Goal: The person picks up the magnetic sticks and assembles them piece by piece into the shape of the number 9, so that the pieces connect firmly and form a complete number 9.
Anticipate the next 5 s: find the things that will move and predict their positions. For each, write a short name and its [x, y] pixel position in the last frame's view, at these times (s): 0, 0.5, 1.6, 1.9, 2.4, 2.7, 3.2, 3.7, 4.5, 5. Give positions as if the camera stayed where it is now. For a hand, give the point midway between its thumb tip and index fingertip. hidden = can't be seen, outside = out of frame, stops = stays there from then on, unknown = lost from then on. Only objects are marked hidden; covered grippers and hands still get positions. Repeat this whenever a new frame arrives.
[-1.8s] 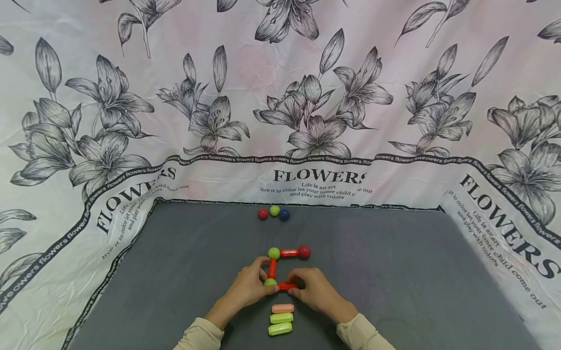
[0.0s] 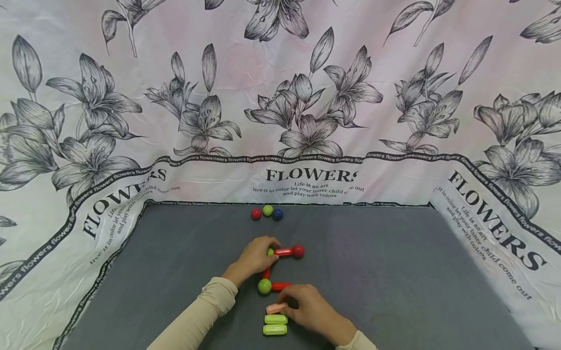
pink magnetic stick: [277, 308] [277, 309] [285, 290] [295, 279] [305, 266] [307, 264] [308, 261] [308, 261] [306, 264] [302, 265]
left hand: [284, 251] [284, 252] [284, 253] [284, 253] [284, 254] [284, 254] [284, 254] [268, 254] [275, 256] [275, 256]
right hand: [283, 306] [283, 306] [291, 290] [299, 279] [310, 266] [312, 264] [314, 262] [313, 262] [310, 264] [306, 265]

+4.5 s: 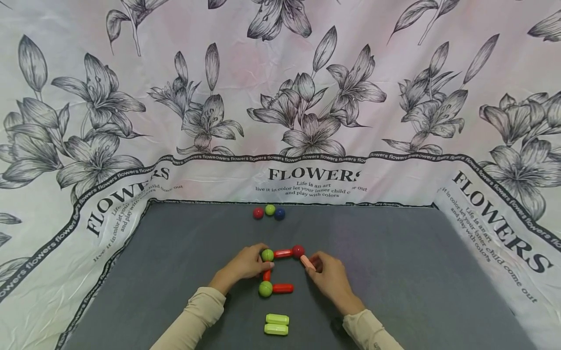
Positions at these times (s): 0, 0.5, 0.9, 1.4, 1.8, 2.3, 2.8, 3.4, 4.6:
magnetic assembly of red sticks and balls: [273, 267] [273, 267] [273, 267] [273, 267] [272, 267] [267, 269] [259, 273] stops
pink magnetic stick: [308, 263] [303, 265] [302, 268] [301, 268] [300, 267] [286, 273] stops
blue magnetic ball: [280, 214] [280, 214] [280, 214] [280, 214] [280, 214] [280, 214] [280, 214] [280, 212] [290, 221]
left hand: [277, 256] [276, 256] [276, 255] [276, 256] [275, 254] [271, 257] [262, 260] stops
right hand: [312, 264] [307, 264] [305, 266] [303, 266] [302, 265] [298, 238] [288, 210] [281, 210] [293, 219]

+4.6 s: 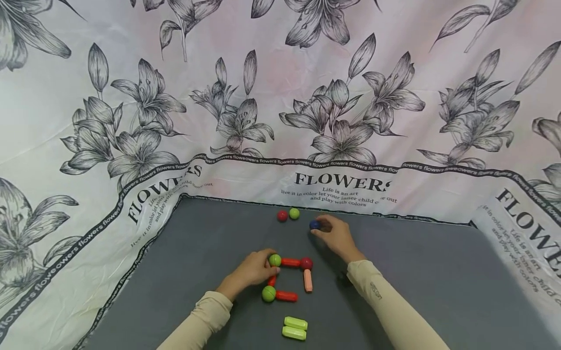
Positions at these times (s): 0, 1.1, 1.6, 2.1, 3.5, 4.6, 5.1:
blue magnetic ball: [315, 226] [321, 270] [313, 288] [310, 291] [306, 293] stops
left hand: [283, 261] [293, 266] [304, 294] [303, 296] [304, 290] stops
right hand: [318, 224] [323, 270] [316, 286] [312, 291] [307, 294] [310, 274] [313, 275]

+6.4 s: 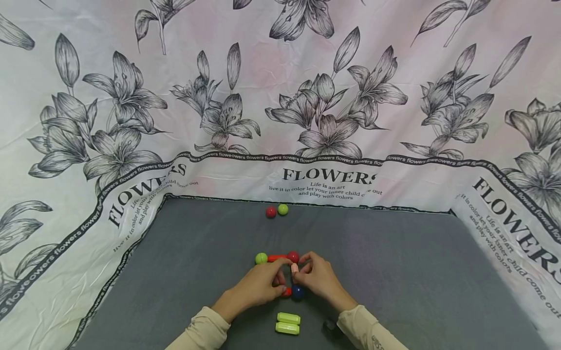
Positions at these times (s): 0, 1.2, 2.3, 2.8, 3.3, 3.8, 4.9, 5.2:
magnetic assembly of red sticks and balls: [269, 270] [284, 265] [287, 262] [287, 260] [286, 260] [286, 260] [283, 254] [283, 255]
pink magnetic stick: [295, 270] [308, 263] [311, 263] [311, 263] [311, 263] [311, 263] [308, 255] [308, 256]
blue magnetic ball: [298, 292] [309, 283] [311, 279] [311, 279] [311, 279] [311, 279] [310, 271] [310, 272]
lime green magnetic stick: [288, 318] [288, 318] [288, 318] [288, 318] [288, 318] [289, 314] [317, 291] [320, 286]
left hand: [293, 273] [284, 254] [303, 256] [308, 269] stops
right hand: [301, 267] [311, 261] [300, 296] [296, 307] [293, 312] [295, 316] [322, 295] [326, 290]

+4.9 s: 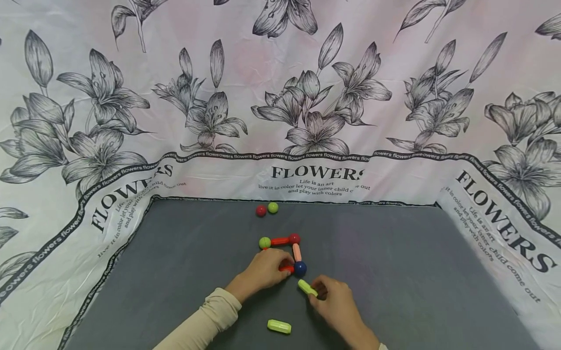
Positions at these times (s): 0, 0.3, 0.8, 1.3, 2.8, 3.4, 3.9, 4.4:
magnetic assembly of red sticks and balls: [273, 253] [274, 254] [274, 254] [274, 254] [272, 255] [261, 258] [259, 259] [256, 260]
pink magnetic stick: [297, 253] [297, 254] [297, 254] [297, 254] [279, 258] stops
blue magnetic ball: [300, 268] [300, 269] [301, 268] [301, 270] [281, 274] stops
lime green magnetic stick: [308, 288] [311, 283] [309, 283] [305, 285] [301, 287] [284, 295] stops
left hand: [296, 266] [297, 267] [297, 268] [297, 268] [295, 269] [283, 272] [281, 274] [278, 276]
right hand: [313, 292] [316, 286] [314, 286] [309, 288] [304, 289] [298, 241] [287, 208] [284, 203]

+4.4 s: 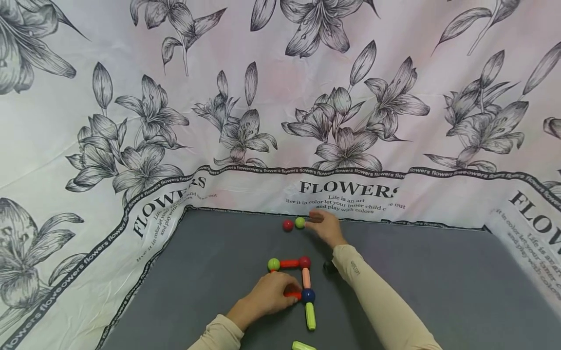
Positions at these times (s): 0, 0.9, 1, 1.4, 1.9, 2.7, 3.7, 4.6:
lime green magnetic ball: [300, 223] [300, 222] [301, 223] [307, 223] [320, 220] [329, 237] [326, 293] [317, 327]
left hand: [304, 294] [301, 296] [301, 296] [304, 294] [311, 296] [313, 304] stops
right hand: [311, 217] [305, 221] [305, 220] [312, 221] [325, 218] [334, 236] [331, 292] [319, 324]

